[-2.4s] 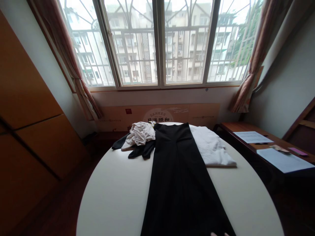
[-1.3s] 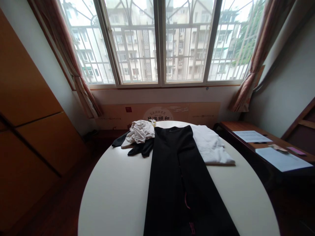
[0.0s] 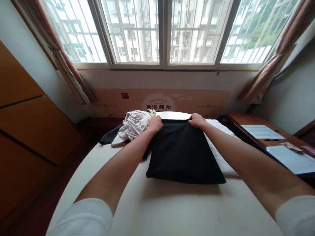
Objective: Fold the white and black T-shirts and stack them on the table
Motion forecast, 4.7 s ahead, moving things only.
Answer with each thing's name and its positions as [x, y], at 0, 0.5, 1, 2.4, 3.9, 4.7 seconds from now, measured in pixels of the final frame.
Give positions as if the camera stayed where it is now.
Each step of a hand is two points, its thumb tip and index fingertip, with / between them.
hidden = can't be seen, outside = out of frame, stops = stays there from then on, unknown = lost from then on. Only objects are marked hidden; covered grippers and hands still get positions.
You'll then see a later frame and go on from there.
black trousers: [181, 151] [185, 154] [179, 154] outside outside [190, 233]
left hand: [160, 123]/[159, 120] [179, 140]/[178, 132] [161, 178]/[170, 166] outside unknown
right hand: [190, 122]/[189, 120] [179, 126]/[178, 119] [180, 160]/[177, 145] outside [152, 223]/[135, 203] [176, 174]/[171, 154]

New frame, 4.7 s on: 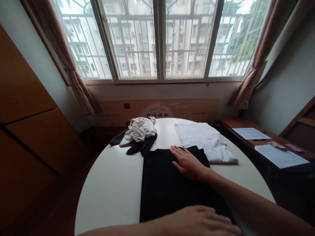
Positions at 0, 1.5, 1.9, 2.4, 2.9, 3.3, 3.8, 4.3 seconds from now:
black trousers: [178, 184] [203, 133] [201, 130] [204, 126] [200, 135] [202, 135] [190, 133] [190, 133]
left hand: outside [185, 114]/[183, 114] [187, 116]/[183, 118] [192, 136]/[189, 139] unknown
right hand: [172, 162]/[168, 148] [215, 111]/[216, 108] [207, 115]/[210, 112] [205, 118]/[206, 116] [189, 131]/[192, 126] [204, 130]/[205, 127] [193, 128]/[194, 124] [190, 132]/[190, 126]

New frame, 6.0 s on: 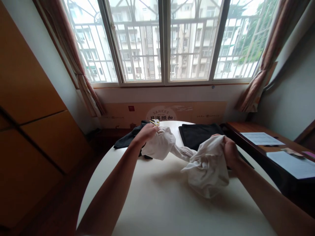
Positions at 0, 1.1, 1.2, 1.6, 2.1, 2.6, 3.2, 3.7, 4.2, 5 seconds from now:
white T-shirt: [192, 157] [191, 154] [191, 157] [186, 156] [176, 145] [176, 139] [163, 139] [156, 133] [158, 118] [169, 174]
left hand: [159, 129]/[155, 132] [161, 128]/[157, 134] [166, 136]/[164, 134] [175, 131]/[170, 138] [150, 111]/[147, 120] [137, 104]/[133, 115] [123, 101]/[120, 113] [79, 83]/[77, 104] [48, 26]/[61, 57] [140, 130]/[139, 131]
right hand: [219, 136]/[208, 136] [209, 137]/[204, 133] [207, 137]/[202, 135] [207, 133]/[195, 135] [193, 153]/[195, 156] [210, 131]/[209, 135] [189, 137]/[187, 132] [222, 120]/[223, 120] [246, 72]/[255, 84] [198, 131]/[202, 131]

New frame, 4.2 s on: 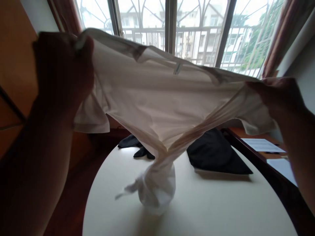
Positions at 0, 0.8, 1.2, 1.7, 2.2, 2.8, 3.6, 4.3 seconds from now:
white T-shirt: [165, 121] [170, 175] [171, 172] [171, 180] [175, 185] [172, 174] [173, 175] [171, 176]
left hand: [84, 44]/[86, 66] [144, 131]/[143, 133] [165, 211]/[160, 212] [142, 224]/[143, 229] [138, 203]/[139, 203] [152, 130]/[151, 131] [157, 137]/[156, 131] [138, 142]/[136, 138]
right hand: [246, 83]/[254, 94] [199, 135]/[204, 135] [193, 190]/[199, 188] [234, 220]/[229, 217] [237, 198]/[226, 182] [185, 137]/[185, 132] [185, 144]/[188, 138] [207, 143]/[203, 138]

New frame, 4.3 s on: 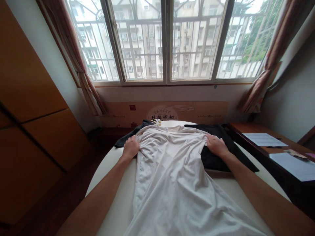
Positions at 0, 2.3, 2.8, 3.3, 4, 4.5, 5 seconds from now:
white T-shirt: [171, 176] [173, 182] [170, 175] [171, 173] [176, 168] [177, 168] [179, 173]
left hand: [135, 142]/[134, 137] [151, 172]/[147, 179] [145, 132]/[145, 127] [146, 131]/[145, 127] [147, 122]/[148, 121] [161, 143]/[161, 137] [172, 216]/[177, 180]

